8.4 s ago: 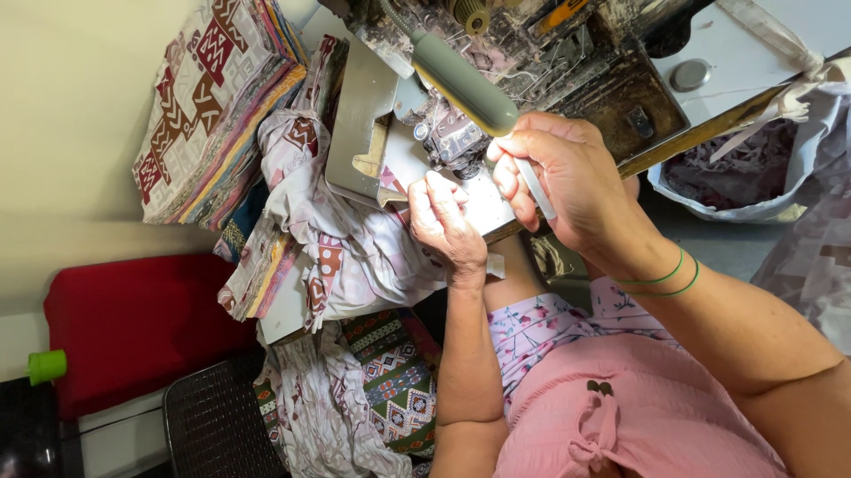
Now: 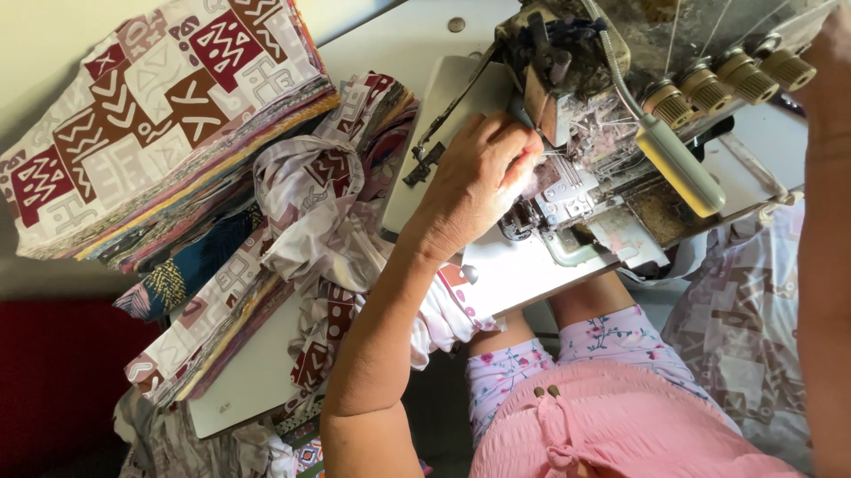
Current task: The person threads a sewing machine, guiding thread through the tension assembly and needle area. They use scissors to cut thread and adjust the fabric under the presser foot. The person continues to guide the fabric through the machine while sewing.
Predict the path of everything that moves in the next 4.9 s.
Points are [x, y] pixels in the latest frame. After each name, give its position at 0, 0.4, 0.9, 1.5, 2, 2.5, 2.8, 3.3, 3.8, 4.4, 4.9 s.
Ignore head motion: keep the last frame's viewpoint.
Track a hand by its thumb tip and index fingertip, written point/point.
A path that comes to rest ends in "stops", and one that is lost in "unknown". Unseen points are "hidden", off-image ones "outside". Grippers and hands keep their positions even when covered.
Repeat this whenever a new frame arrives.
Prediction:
metal tweezers: hidden [807, 100] [616, 244] [597, 237] [581, 204] [520, 296] [572, 317] [618, 325] [670, 228] [714, 208] [708, 199]
white thread: hidden [552, 148] [556, 154] [548, 155] [545, 157] [560, 155] [575, 158] [566, 150] [534, 155] [559, 165] [588, 157]
left hand: [532, 150]/[528, 156] [526, 142]/[526, 151] [532, 145]/[530, 156] [526, 149]/[524, 158] [521, 148]/[520, 160] [542, 175]/[549, 158] [544, 172]/[565, 153] [536, 154]/[523, 171] [488, 160]/[485, 165] [530, 160]/[530, 142] [562, 160]/[563, 156]
right hand: [790, 17]/[796, 11] [822, 57]/[826, 57] [626, 278]/[628, 279] [607, 268]/[639, 304] [589, 229]/[618, 267] [542, 316]/[546, 321] [587, 348]/[602, 348] [647, 356]/[654, 358] [693, 259]/[681, 242] [707, 213]/[706, 203] [715, 203]/[713, 201]

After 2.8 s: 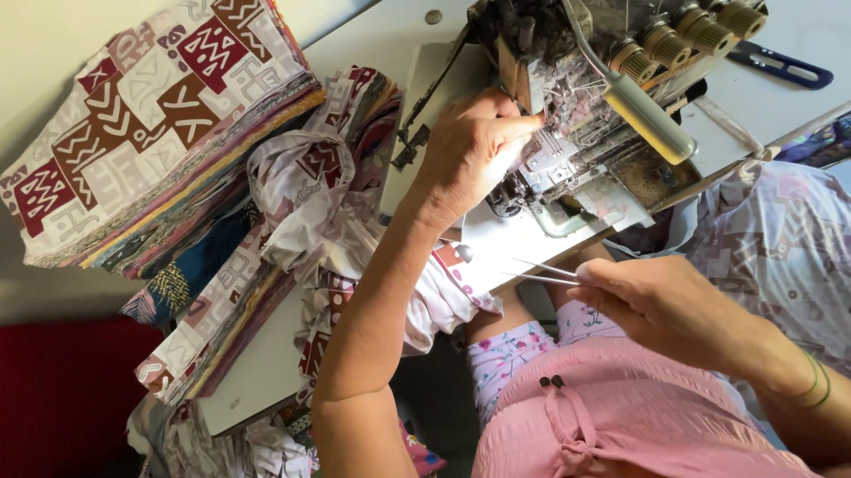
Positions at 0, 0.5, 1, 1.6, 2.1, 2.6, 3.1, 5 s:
metal tweezers: [561, 276] [606, 279] [648, 183] [688, 159] [682, 153] [671, 154] [677, 158] hidden
white thread: [551, 122] [540, 114] [511, 122] [535, 127] [563, 121] [573, 111] [575, 111] [561, 121]
left hand: [522, 139]/[540, 118] [513, 120]/[501, 138] [467, 131]/[465, 134] [506, 124]/[504, 107] [538, 125]/[539, 121] [546, 116]/[542, 124] [552, 115]/[548, 123] [533, 123]/[532, 133]
right hand: [577, 303]/[592, 302] [635, 305]/[642, 308] [672, 209]/[660, 196] [681, 165]/[680, 156] [689, 156]/[687, 154] [679, 155]/[676, 161] [682, 161]/[683, 163] [743, 13]/outside

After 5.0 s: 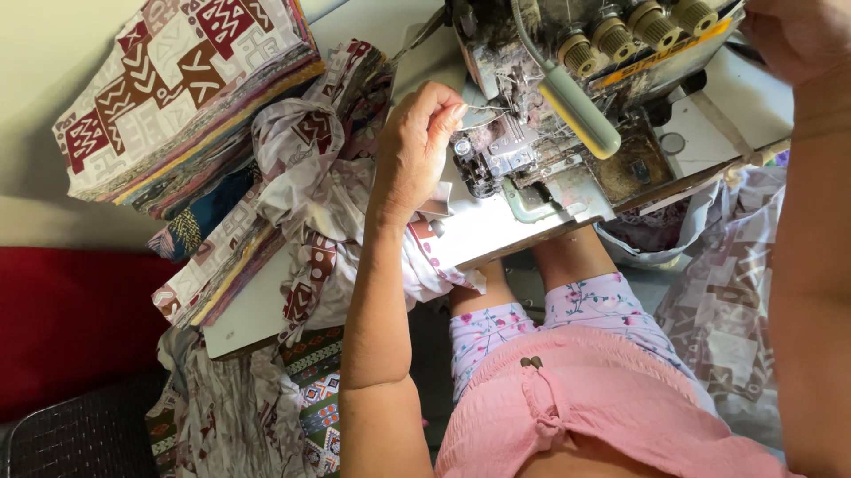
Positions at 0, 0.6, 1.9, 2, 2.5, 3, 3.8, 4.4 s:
white thread: [483, 109] [490, 105] [499, 105] [499, 105] [495, 106] [497, 105] [514, 102] [529, 106]
left hand: [457, 109]/[456, 118] [463, 107]/[463, 116] [469, 105]/[468, 112] [470, 105]/[470, 112] [466, 105]/[468, 112] [468, 104]/[468, 111] [488, 97]/[484, 107] [503, 101]/[501, 114]
right hand: [739, 7]/outside [626, 185]/[630, 175] [638, 151]/[641, 182] [641, 150]/[642, 181] [637, 163]/[652, 202] [609, 160]/[621, 175] [647, 148]/[642, 176] [637, 155]/[643, 180]

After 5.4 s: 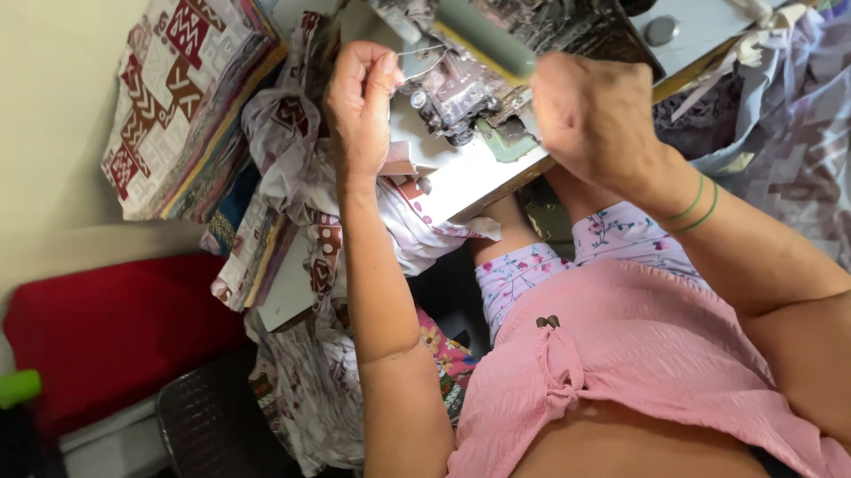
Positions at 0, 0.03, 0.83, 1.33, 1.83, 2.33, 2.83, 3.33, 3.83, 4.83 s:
metal tweezers: hidden hidden [466, 65] [472, 58] [475, 54] [472, 52] [461, 66] [474, 71] [462, 85] [460, 64]
white thread: [420, 50] [416, 51] [359, 107] [385, 88] [398, 82] [402, 80] [394, 88] stops
left hand: [386, 60]/[393, 68] [382, 61]/[389, 69] [347, 122]/[343, 122] [385, 105]/[380, 104] [393, 101]/[391, 100] [399, 96]/[398, 96] [387, 102]/[386, 122] [384, 105]/[385, 124] [383, 106]/[384, 124] [388, 105]/[388, 103]
right hand: [561, 86]/[570, 110] [562, 83]/[570, 109] [484, 67]/[489, 79] [490, 59]/[490, 64] [490, 50]/[494, 56] [487, 46]/[499, 55] [476, 67]/[486, 69] [492, 73]/[504, 93] [479, 87]/[486, 105] [473, 62]/[481, 67]

